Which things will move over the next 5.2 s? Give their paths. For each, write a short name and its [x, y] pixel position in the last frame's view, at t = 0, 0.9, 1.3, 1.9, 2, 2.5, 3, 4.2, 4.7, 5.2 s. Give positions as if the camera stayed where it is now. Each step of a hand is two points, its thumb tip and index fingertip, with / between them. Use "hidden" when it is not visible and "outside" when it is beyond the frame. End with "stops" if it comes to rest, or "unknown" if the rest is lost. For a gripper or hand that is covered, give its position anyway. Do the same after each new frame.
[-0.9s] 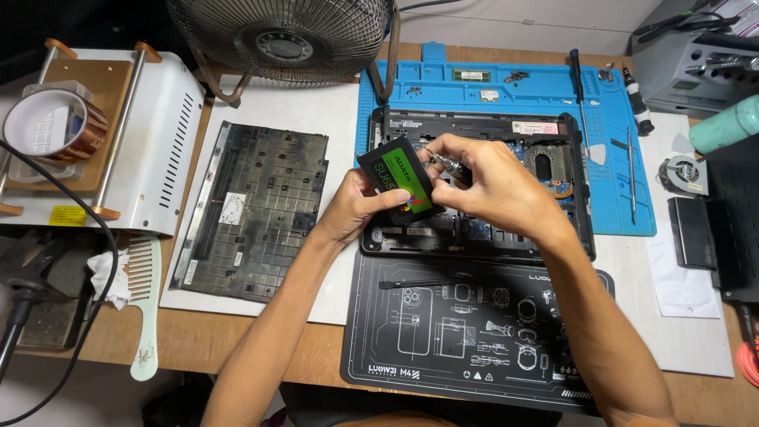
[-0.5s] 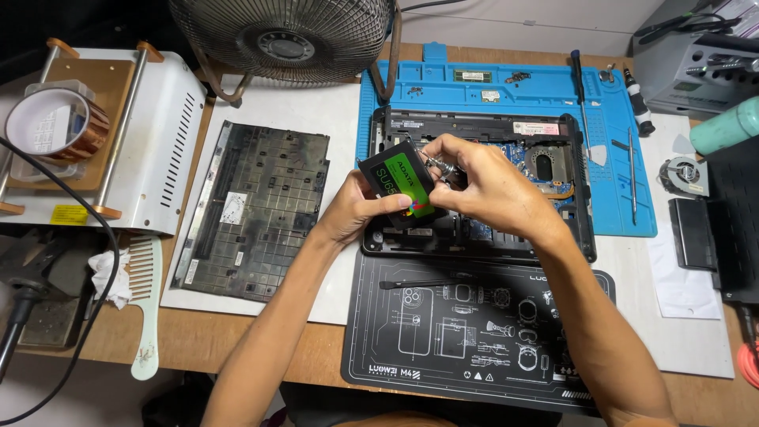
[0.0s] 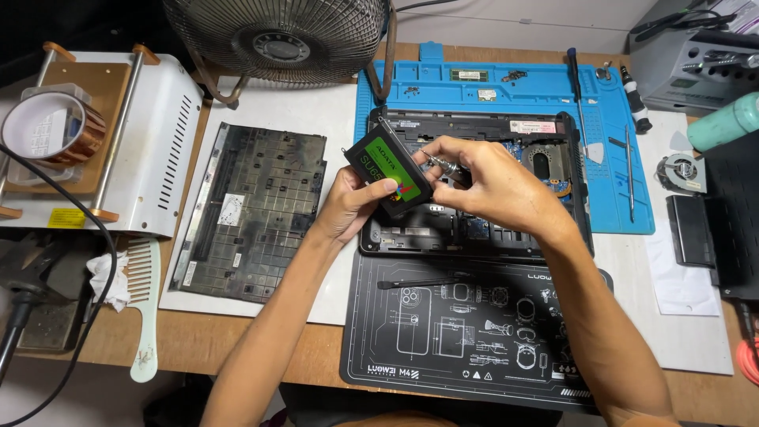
black and green ADATA SSD: [389, 170] [390, 168] [393, 168] [388, 161] [390, 163] [392, 162] [416, 118] [412, 156] [418, 148] [416, 152]
black drive caddy: hidden hidden hidden [386, 194] [387, 196] [390, 197] [389, 175] [398, 196] stops
small silver screwdriver: [441, 170] [447, 163] [445, 166] [445, 156] [446, 156] [450, 155] [484, 126] [470, 130] [480, 122] [476, 124]
left hand: [400, 185]/[401, 157] [400, 181]/[402, 160] [407, 183]/[407, 160] [399, 174]/[399, 159] [399, 172]/[399, 157] [399, 170]/[402, 153] [399, 170]/[399, 152] [390, 184]/[402, 152] [385, 167]/[398, 140] [388, 180]/[400, 140]
right hand: [438, 189]/[418, 167] [433, 177]/[414, 158] [429, 173]/[410, 160] [420, 185]/[420, 159] [421, 185]/[424, 161] [427, 175]/[427, 158] [455, 132]/[452, 117] [447, 141]/[442, 140] [455, 131]/[450, 128] [452, 139]/[451, 134]

